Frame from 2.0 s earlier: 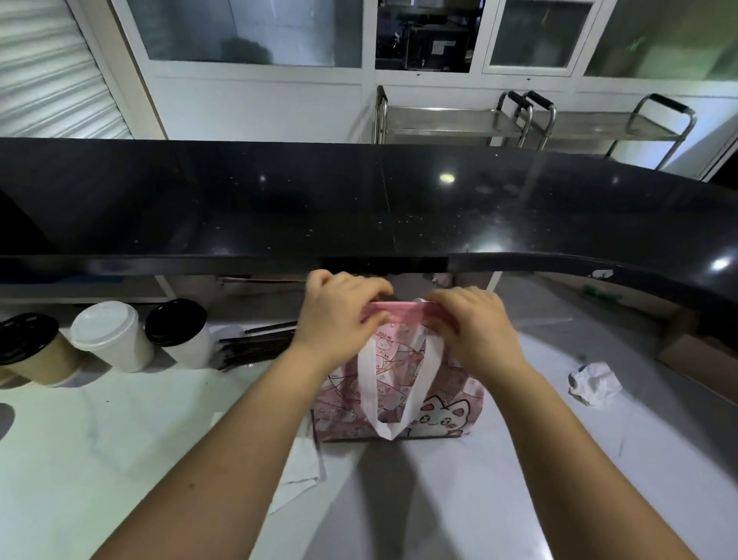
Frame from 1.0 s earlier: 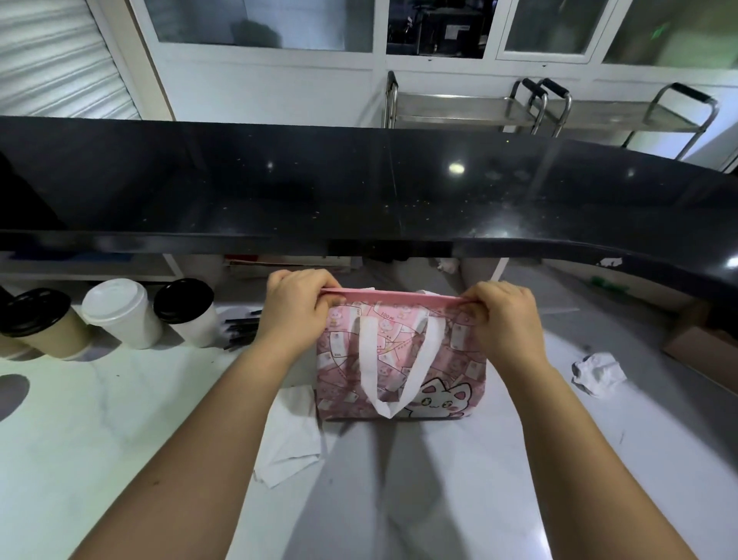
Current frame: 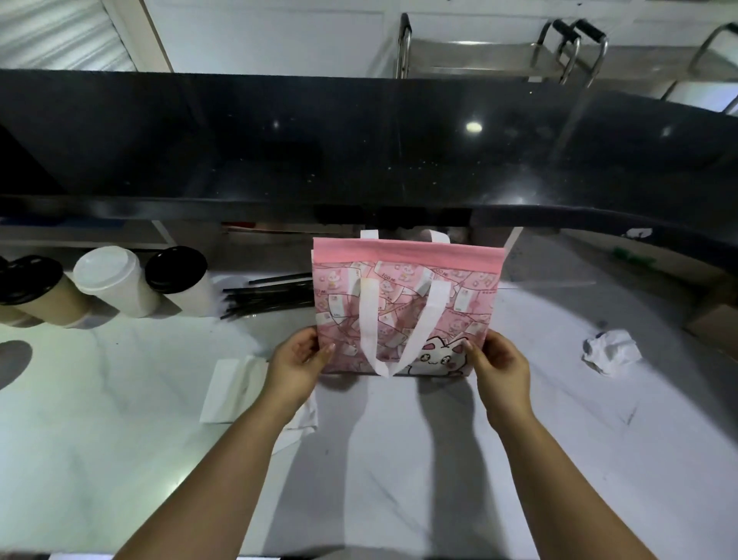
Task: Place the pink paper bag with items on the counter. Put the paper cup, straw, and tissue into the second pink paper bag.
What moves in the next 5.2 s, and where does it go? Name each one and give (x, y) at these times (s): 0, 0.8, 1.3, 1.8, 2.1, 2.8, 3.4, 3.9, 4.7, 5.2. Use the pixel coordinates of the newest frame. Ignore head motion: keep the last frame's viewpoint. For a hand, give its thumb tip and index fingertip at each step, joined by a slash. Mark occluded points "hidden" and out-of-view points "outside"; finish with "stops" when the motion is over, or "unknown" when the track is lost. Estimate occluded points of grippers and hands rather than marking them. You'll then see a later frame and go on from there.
pink cat-print bag with white handles: (404, 308) (415, 299) (696, 278) hidden hidden hidden hidden hidden hidden hidden
left hand: (333, 349)/(333, 335) (330, 345)/(329, 334) (491, 310)/(500, 300) unknown
right hand: (464, 344)/(467, 332) (493, 359)/(498, 353) outside unknown

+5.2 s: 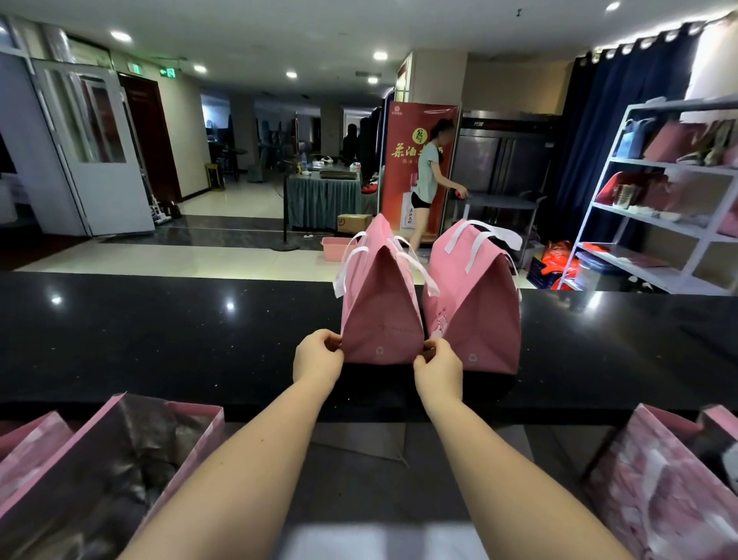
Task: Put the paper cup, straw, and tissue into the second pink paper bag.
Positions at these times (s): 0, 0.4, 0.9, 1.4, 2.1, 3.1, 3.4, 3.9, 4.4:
left hand: (337, 353)/(345, 346) (280, 325)/(280, 303) outside unknown
right hand: (423, 358)/(422, 347) (334, 312)/(332, 298) outside unknown

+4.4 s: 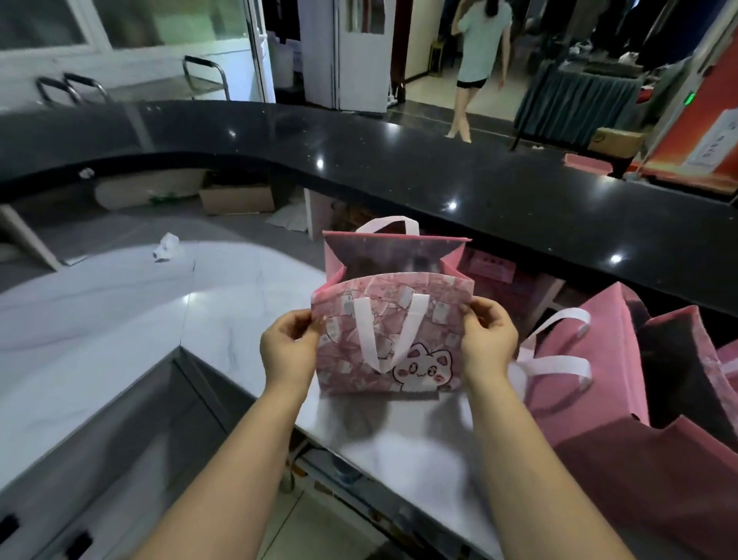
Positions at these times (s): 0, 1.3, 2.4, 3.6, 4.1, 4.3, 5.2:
pink cat-print bag with white handles: (392, 318) (21, 303) (90, 322) stops
left hand: (316, 317)/(316, 315) outside outside unknown
right hand: (456, 305)/(458, 299) outside outside unknown

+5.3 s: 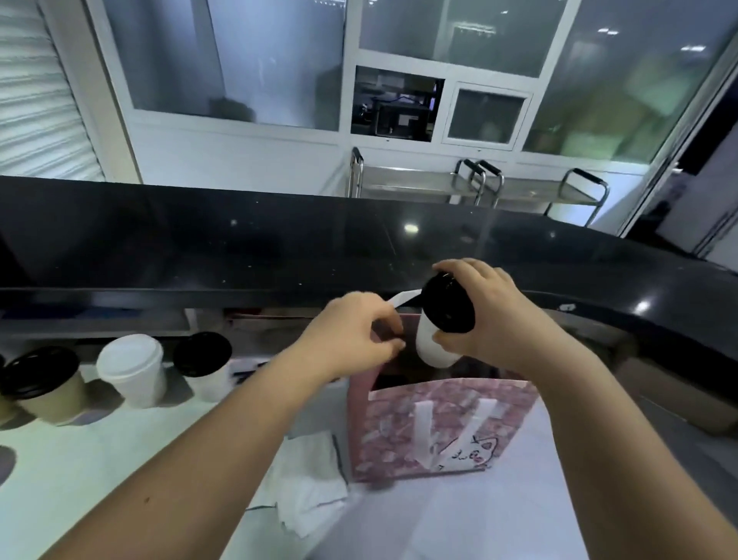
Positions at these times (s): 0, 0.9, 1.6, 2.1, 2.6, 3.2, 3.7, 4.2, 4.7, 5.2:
pink cat-print bag with white handles: (438, 404) (425, 408) (424, 408) (420, 410) (405, 401) stops
white paper cup with black lid: (444, 319) (420, 387) (413, 402) hidden hidden hidden hidden hidden hidden hidden
brown paper cup with white lid: outside outside outside outside outside outside outside outside (274, 288) (469, 338)
left hand: (403, 344)/(403, 331) (424, 454)/(413, 323) (420, 453)/(403, 330) (419, 457)/(398, 335) (374, 331)/(367, 303) (39, 403)/(41, 367) outside outside (213, 290)/(221, 250) (423, 364)/(422, 336)
right hand: (435, 335)/(433, 260) (402, 414)/(394, 341) (401, 426)/(390, 367) (379, 415)/(375, 373) (402, 328)/(390, 311) (68, 388)/(54, 356) outside outside (271, 293)/(254, 232) (468, 342)/(460, 290)

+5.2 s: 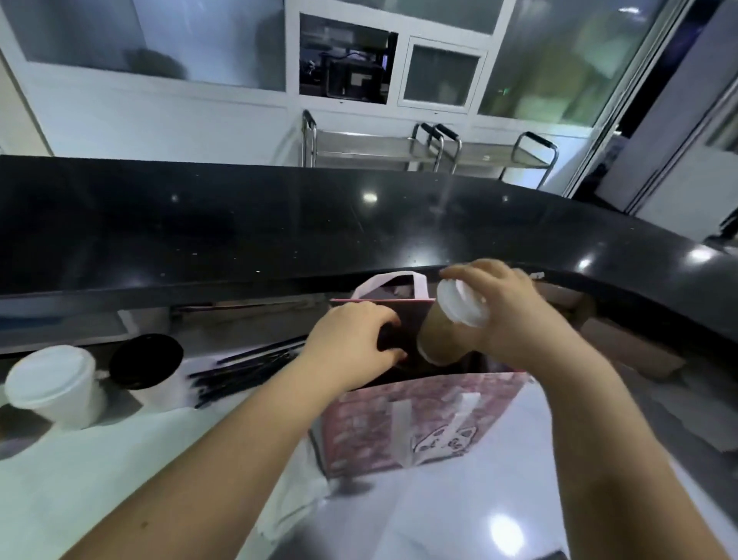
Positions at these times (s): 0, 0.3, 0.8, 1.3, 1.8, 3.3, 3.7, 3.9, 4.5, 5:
pink cat-print bag with white handles: (413, 395) (422, 384) (420, 380) (417, 383) (421, 385) (418, 379) stops
brown paper cup with white lid: (452, 321) (449, 353) (445, 363) (427, 361) (431, 370) stops
left hand: (407, 354)/(403, 322) (424, 400)/(403, 295) (428, 402)/(401, 282) (435, 427)/(405, 298) (432, 432)/(400, 301) (156, 411)/(156, 379) (170, 439)/(180, 409) (175, 438)/(185, 407) (168, 439)/(177, 410) (165, 440)/(175, 411)
right hand: (452, 326)/(442, 270) (453, 360)/(432, 314) (450, 376)/(424, 328) (435, 380)/(415, 332) (410, 388)/(411, 347) (224, 393)/(212, 379) (251, 392)/(234, 372) (244, 392)/(242, 382) (262, 384)/(248, 379) (244, 384)/(245, 383)

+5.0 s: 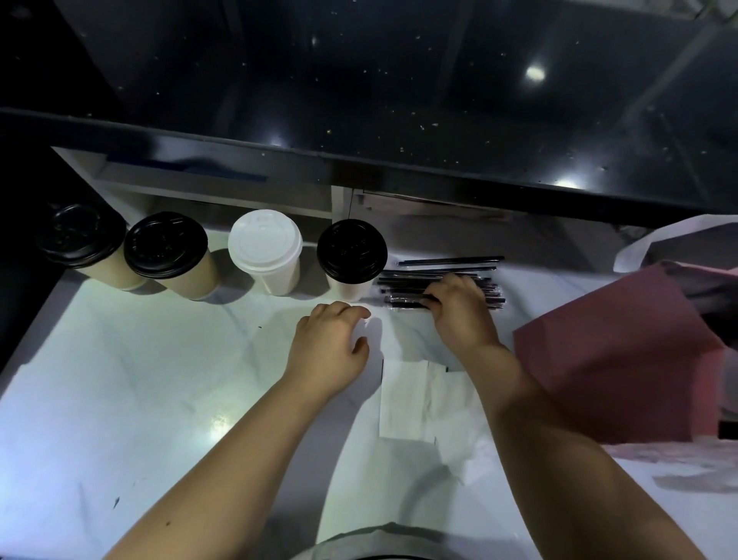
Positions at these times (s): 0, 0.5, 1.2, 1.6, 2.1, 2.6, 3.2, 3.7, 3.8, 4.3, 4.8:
pink cat-print bag with white handles: (640, 364) (640, 364) (640, 364) (640, 364) (640, 364) (640, 364) (640, 364) (699, 387) (732, 401) outside outside
small bunch of wrapped black straws: (424, 300) (446, 295) (469, 318) (471, 295) (471, 268) (642, 194) outside hidden hidden hidden hidden
left hand: (358, 338)/(365, 309) (353, 325)/(359, 296) (377, 345)/(389, 309) (391, 351)/(402, 317) (404, 355)/(414, 322) (496, 277)/(518, 224) outside outside outside outside (716, 423)/(721, 401)
right hand: (430, 298)/(429, 297) (446, 305)/(428, 284) (465, 322)/(451, 320) (463, 297)/(455, 297) (468, 265)/(459, 278) (616, 186)/(595, 209) outside outside/(731, 295) outside outside outside

